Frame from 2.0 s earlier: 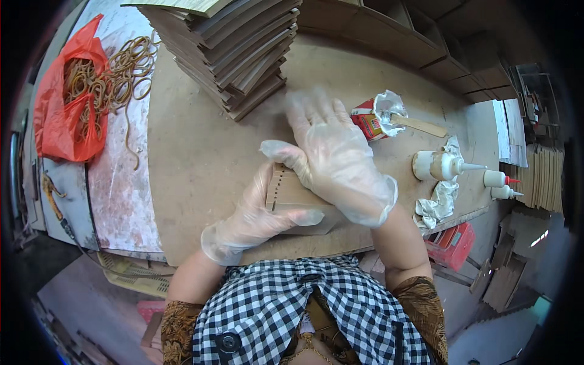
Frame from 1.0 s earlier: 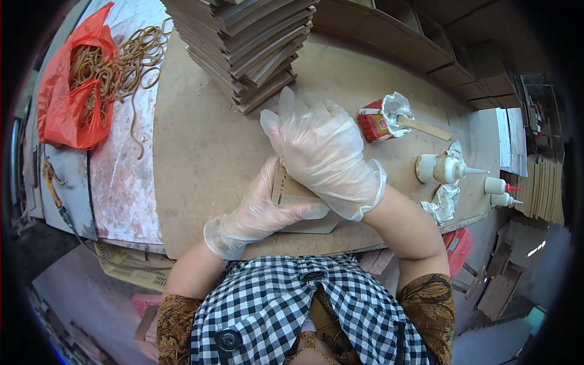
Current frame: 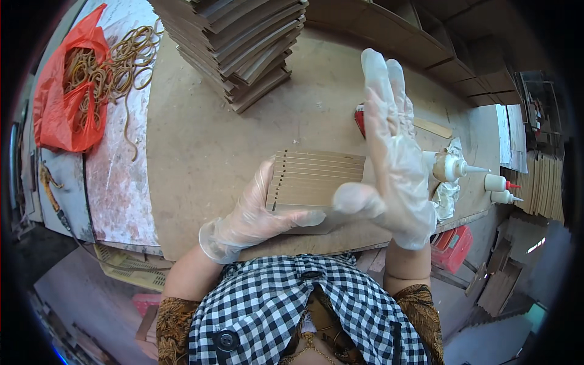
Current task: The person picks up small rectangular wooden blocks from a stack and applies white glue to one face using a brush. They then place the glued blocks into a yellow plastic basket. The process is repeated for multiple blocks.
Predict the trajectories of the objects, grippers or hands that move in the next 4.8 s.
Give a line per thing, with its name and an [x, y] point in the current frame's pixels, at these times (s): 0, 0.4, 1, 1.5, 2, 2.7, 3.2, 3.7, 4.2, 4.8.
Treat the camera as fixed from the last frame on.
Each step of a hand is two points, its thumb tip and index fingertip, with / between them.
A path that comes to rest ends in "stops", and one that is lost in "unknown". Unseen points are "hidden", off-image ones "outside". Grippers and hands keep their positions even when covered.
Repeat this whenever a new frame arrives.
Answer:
bundle of small wooden panels: [313, 187] [311, 185] [313, 187] [305, 197] [303, 198] [302, 191] [310, 194] [315, 205] [314, 169] [316, 161]
left hand: [308, 220]/[296, 157] [309, 221]/[296, 158] [315, 221]/[298, 156] [308, 233]/[294, 166] [292, 239]/[276, 172] [293, 231]/[277, 170] [296, 234]/[281, 171] [293, 238]/[289, 180] [300, 206]/[290, 150] [309, 201]/[297, 141]
right hand: [322, 200]/[363, 73] [301, 213]/[347, 78] [338, 216]/[373, 81] [317, 230]/[320, 139] [316, 247]/[325, 140] [273, 239]/[300, 116] [350, 238]/[378, 125] [314, 242]/[381, 154] [315, 203]/[376, 119] [320, 188]/[361, 113]

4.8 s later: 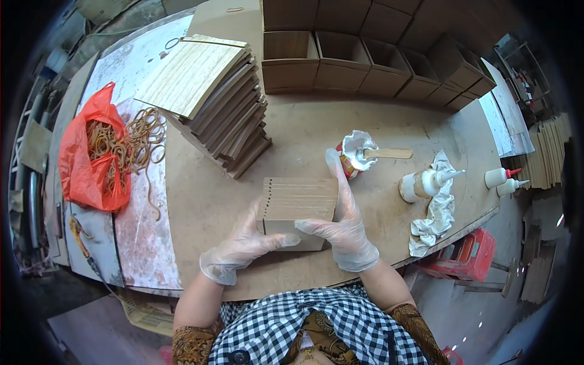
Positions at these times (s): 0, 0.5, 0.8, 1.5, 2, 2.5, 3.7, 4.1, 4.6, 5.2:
bundle of small wooden panels: [298, 208] [305, 197] [323, 192] [315, 193] [306, 225] [302, 244] [300, 223] stops
left hand: [297, 240]/[285, 195] [270, 241]/[283, 206] [290, 216]/[292, 195] [280, 214]/[287, 191] [266, 243]/[253, 176] [267, 232]/[283, 191] [266, 205]/[266, 176] [267, 206]/[268, 176] [267, 197]/[274, 174] [273, 198]/[279, 181]
right hand: [301, 228]/[330, 160] [311, 220]/[356, 159] [322, 217]/[375, 169] [314, 232]/[372, 173] [307, 254]/[343, 188] [324, 290]/[348, 196] [348, 210]/[335, 170] [339, 212]/[323, 182] [337, 208]/[326, 177] [334, 214]/[331, 183]

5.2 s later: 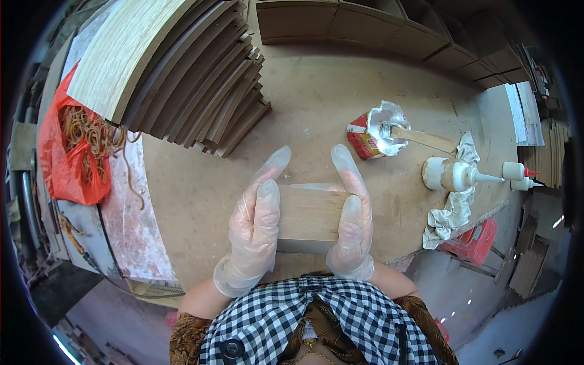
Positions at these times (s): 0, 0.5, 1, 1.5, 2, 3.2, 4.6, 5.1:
left hand: [272, 191]/[280, 162] [273, 190]/[286, 166] [270, 189]/[278, 156] [263, 177]/[279, 153] [265, 183]/[278, 155] [271, 176]/[291, 156] [294, 197]/[279, 147] [296, 194]/[281, 146]
right hand: [350, 210]/[348, 166] [352, 193]/[332, 165] [350, 192]/[331, 173] [348, 191]/[333, 170] [348, 190]/[329, 174] [348, 189]/[328, 182] [347, 190]/[331, 177] [341, 191]/[332, 172]

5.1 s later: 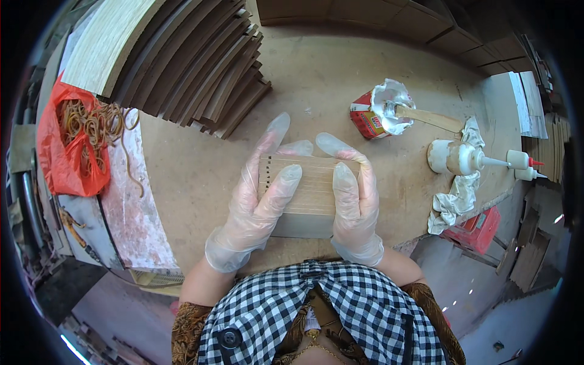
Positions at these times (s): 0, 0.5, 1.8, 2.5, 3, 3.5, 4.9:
bundle of small wooden panels: [307, 194] [302, 194] [369, 174] [369, 165] [369, 166] [382, 158] [379, 164]
wooden-handled glue brush: [423, 116] [423, 116] [416, 115] [445, 116] [457, 127] [481, 131] [514, 130]
left hand: [298, 174]/[282, 126] [313, 229]/[289, 142] [370, 204]/[359, 143] [376, 191]/[366, 139] [375, 194]/[366, 140] [392, 185]/[382, 131] [386, 190]/[381, 136]
right hand: [344, 171]/[335, 152] [345, 172]/[334, 156] [419, 109]/[423, 99] [471, 129]/[465, 113] [486, 135]/[478, 120] [517, 135]/[506, 122] [551, 154]/[539, 132]

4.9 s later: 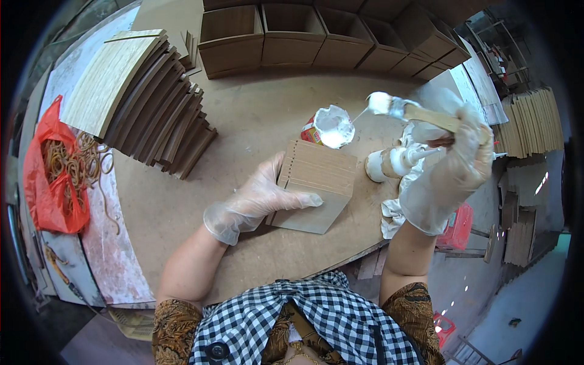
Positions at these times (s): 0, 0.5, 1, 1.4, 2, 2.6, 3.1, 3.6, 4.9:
wooden-handled glue brush: [424, 115] [434, 109] [404, 121] [425, 121] [392, 167] [371, 171] [396, 176] [399, 177] [412, 176]
right hand: [473, 119]/[456, 105] [485, 122]/[470, 104] [448, 116]/[435, 110] [477, 135]/[464, 119] [446, 172]/[436, 160] [382, 157]/[375, 157] [407, 164]/[397, 159] [406, 162]/[401, 161] [420, 166]/[414, 163]

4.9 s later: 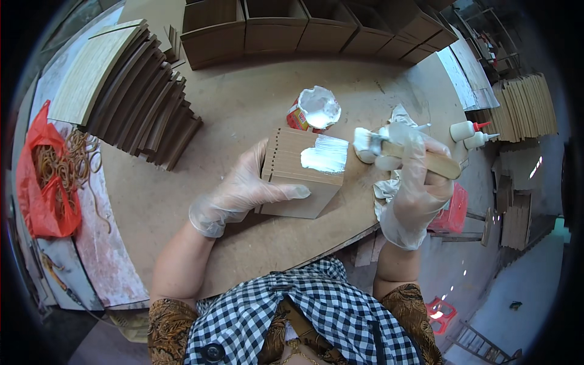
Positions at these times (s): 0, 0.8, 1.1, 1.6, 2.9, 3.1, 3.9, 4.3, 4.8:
wooden-handled glue brush: [404, 152] [380, 175] [367, 183] [376, 179] [382, 143] [369, 142] [339, 138] [367, 140] [328, 144]
right hand: [412, 142]/[405, 140] [382, 166]/[382, 159] [366, 170]/[367, 163] [375, 171]/[378, 166] [390, 127]/[381, 119] [374, 126]/[366, 122] [332, 124]/[328, 121] [375, 125]/[365, 118] [334, 132]/[328, 122]

